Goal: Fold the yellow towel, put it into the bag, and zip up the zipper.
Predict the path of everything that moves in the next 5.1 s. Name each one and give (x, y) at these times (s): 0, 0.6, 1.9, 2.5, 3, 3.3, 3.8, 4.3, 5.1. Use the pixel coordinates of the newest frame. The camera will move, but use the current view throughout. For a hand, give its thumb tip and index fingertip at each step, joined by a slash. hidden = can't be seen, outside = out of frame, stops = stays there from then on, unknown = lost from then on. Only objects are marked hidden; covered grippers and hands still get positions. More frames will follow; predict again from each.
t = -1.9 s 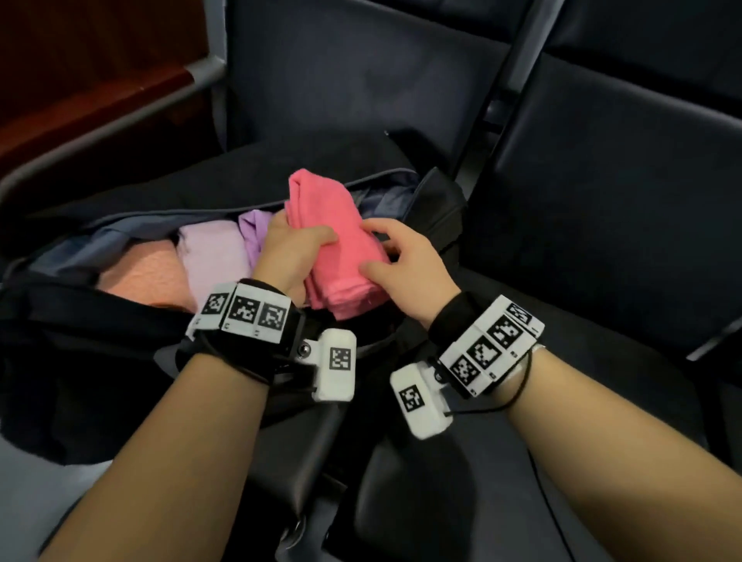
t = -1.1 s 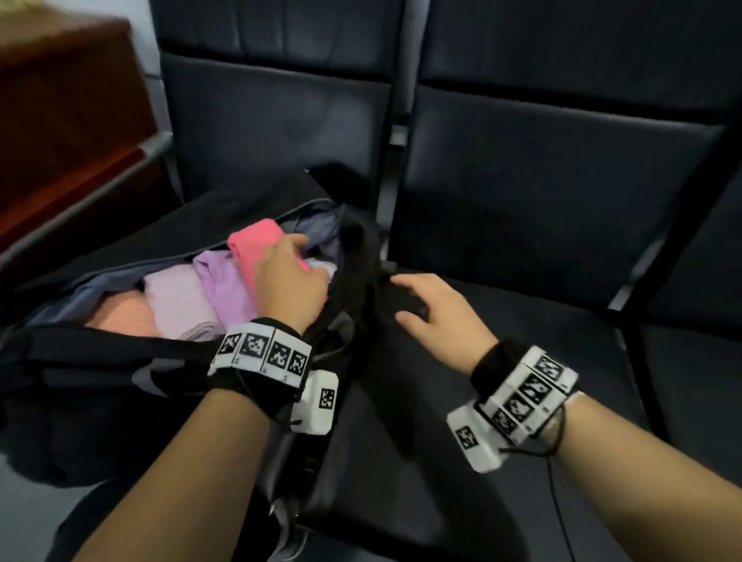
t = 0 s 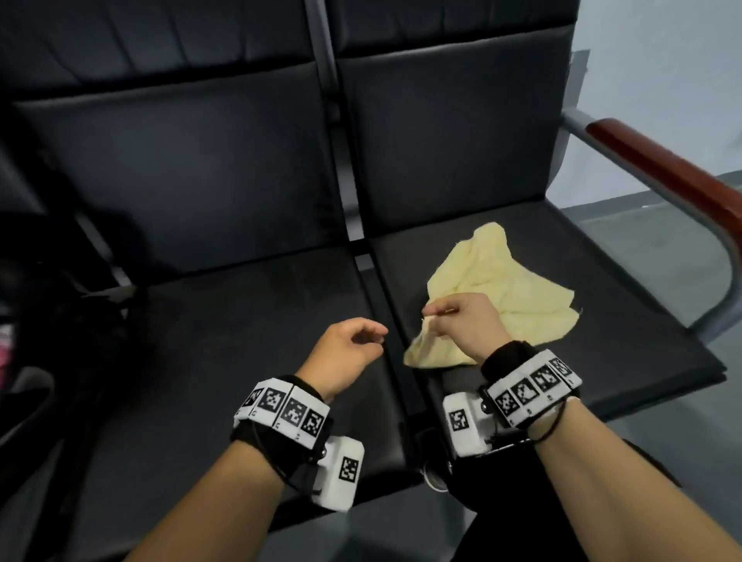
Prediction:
yellow towel: (499, 292) (190, 481) outside (24, 541) (77, 490) (67, 472) (80, 534) (92, 523) (86, 481)
left hand: (379, 349)/(389, 333) (132, 429)/(131, 435) outside (37, 440)/outside (5, 452)/(21, 442) outside (84, 432)/(114, 404) (83, 419)/(86, 423) outside
right hand: (434, 325)/(423, 315) (173, 431)/(149, 412) (53, 216)/(38, 212) (52, 448)/(24, 413) (110, 354)/(112, 372) (169, 330)/(151, 318) (96, 437)/(52, 422) (146, 451)/(136, 432) (222, 376)/(191, 385)

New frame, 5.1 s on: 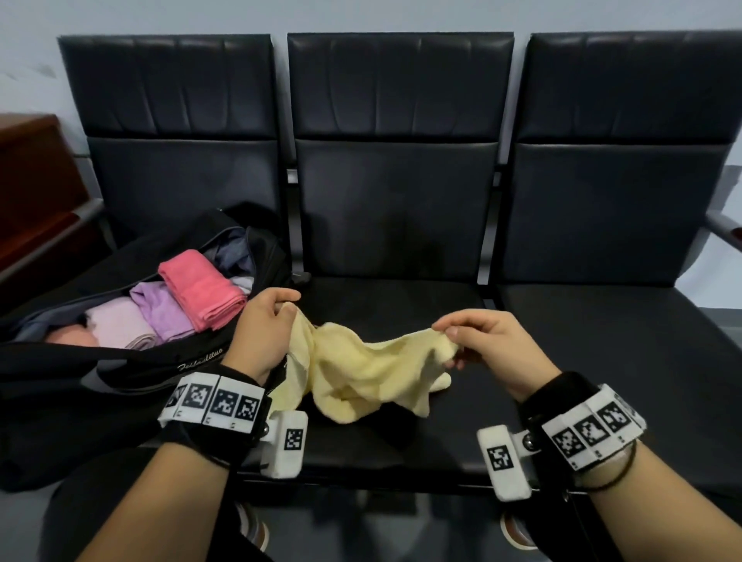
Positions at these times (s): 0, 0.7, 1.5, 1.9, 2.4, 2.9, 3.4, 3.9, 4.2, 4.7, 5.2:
yellow towel: (365, 369) (366, 394) (371, 390) (369, 396) (365, 378) (340, 369) (355, 327) (366, 318) (357, 351) (379, 240) (379, 405)
left hand: (289, 306)/(300, 295) (372, 342)/(375, 335) (377, 337)/(381, 326) (380, 356)/(391, 341) (345, 327)/(361, 320) (273, 266)/(286, 255) (219, 247)/(231, 233) (190, 246)/(204, 228) (213, 253)/(230, 244) (222, 209)/(236, 198) (270, 390)/(277, 395)
right hand: (449, 332)/(434, 330) (377, 358)/(375, 359) (375, 343)/(378, 342) (375, 346)/(381, 346) (379, 376)/(383, 373) (436, 395)/(437, 393) (479, 286)/(480, 284) (530, 225)/(535, 222) (513, 237)/(509, 239) (546, 183)/(538, 183) (495, 380)/(497, 388)

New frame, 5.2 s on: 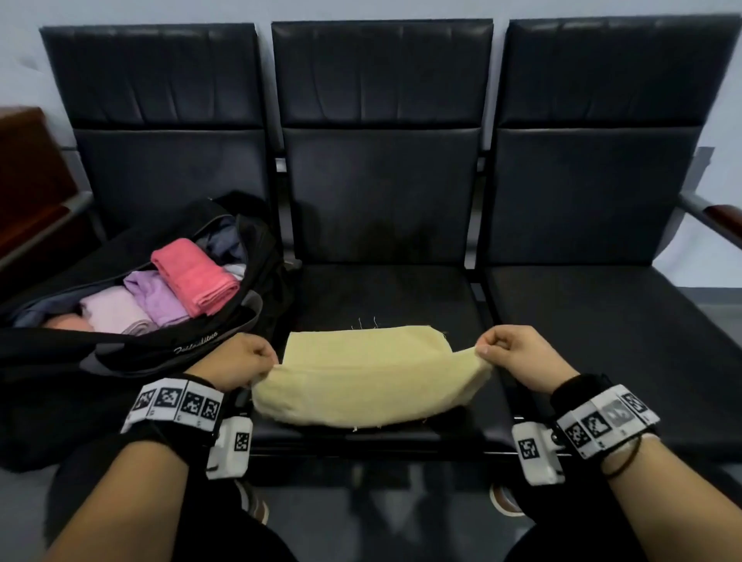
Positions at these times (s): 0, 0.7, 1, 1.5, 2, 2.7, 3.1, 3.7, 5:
yellow towel: (369, 377) (370, 358) (369, 368) (387, 366) (328, 370) (335, 365) (338, 357) (338, 355) (347, 370)
left hand: (264, 367)/(271, 370) (288, 328)/(293, 326) (288, 358)/(291, 349) (307, 372)/(316, 370) (316, 351)/(324, 353) (304, 386)/(315, 361) (349, 399)/(345, 386) (314, 383)/(323, 381) (315, 372)/(311, 366)
right hand: (477, 349)/(479, 356) (451, 316)/(450, 320) (448, 346)/(456, 345) (462, 349)/(467, 353) (333, 341)/(337, 327) (356, 403)/(346, 389) (380, 410)/(358, 398) (384, 384)/(375, 375) (372, 366)/(376, 356)

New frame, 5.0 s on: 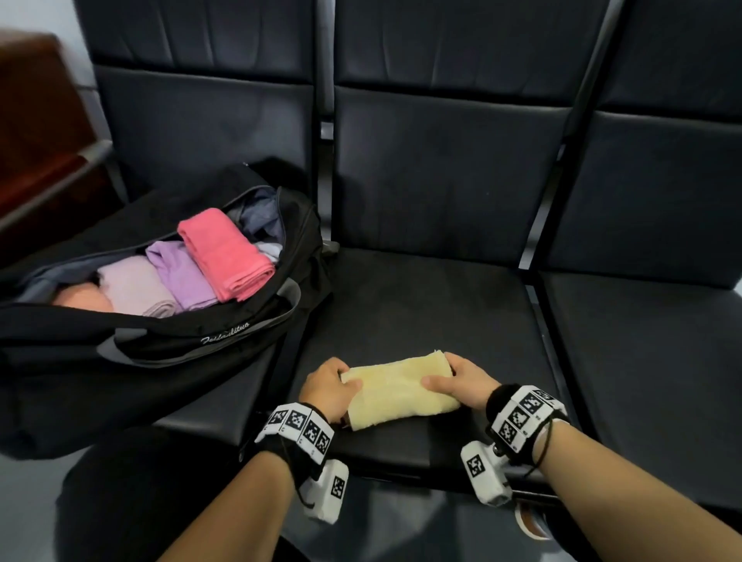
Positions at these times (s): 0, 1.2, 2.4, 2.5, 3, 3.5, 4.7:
yellow towel: (399, 389) (140, 255) (118, 259) (118, 259) (118, 259) (118, 259) hidden
black duffel bag: (162, 322) (162, 322) (167, 335) (167, 341) (146, 333) (133, 322) (133, 290)
left hand: (355, 381)/(351, 372) (147, 263)/(143, 252) outside outside outside outside outside
right hand: (422, 383)/(425, 370) (168, 267)/(172, 244) (31, 321)/(19, 312) (47, 323)/(33, 319) outside outside (154, 211)/(159, 218)

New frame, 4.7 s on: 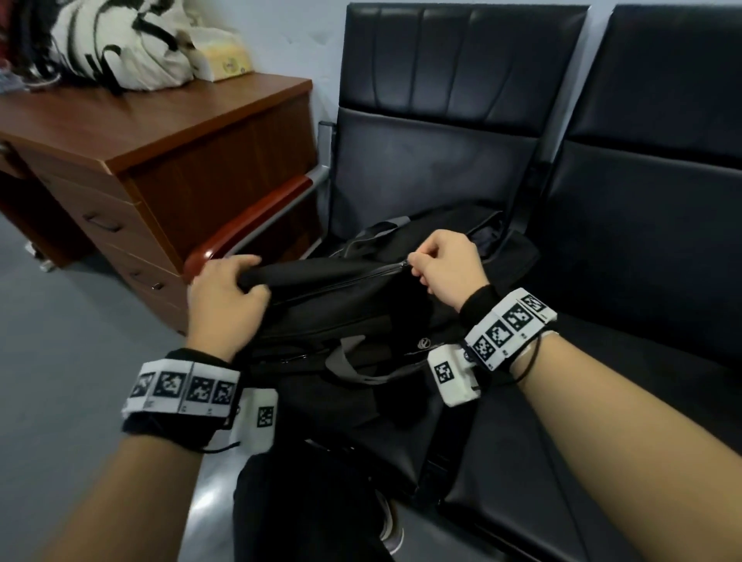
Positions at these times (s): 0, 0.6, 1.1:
black duffel bag: (359, 313) (392, 305) (410, 273)
left hand: (264, 285)/(263, 260) (358, 257)/(360, 257) (506, 257)/(494, 245)
right hand: (413, 256)/(419, 264) (507, 232)/(512, 237) (526, 224)/(530, 230)

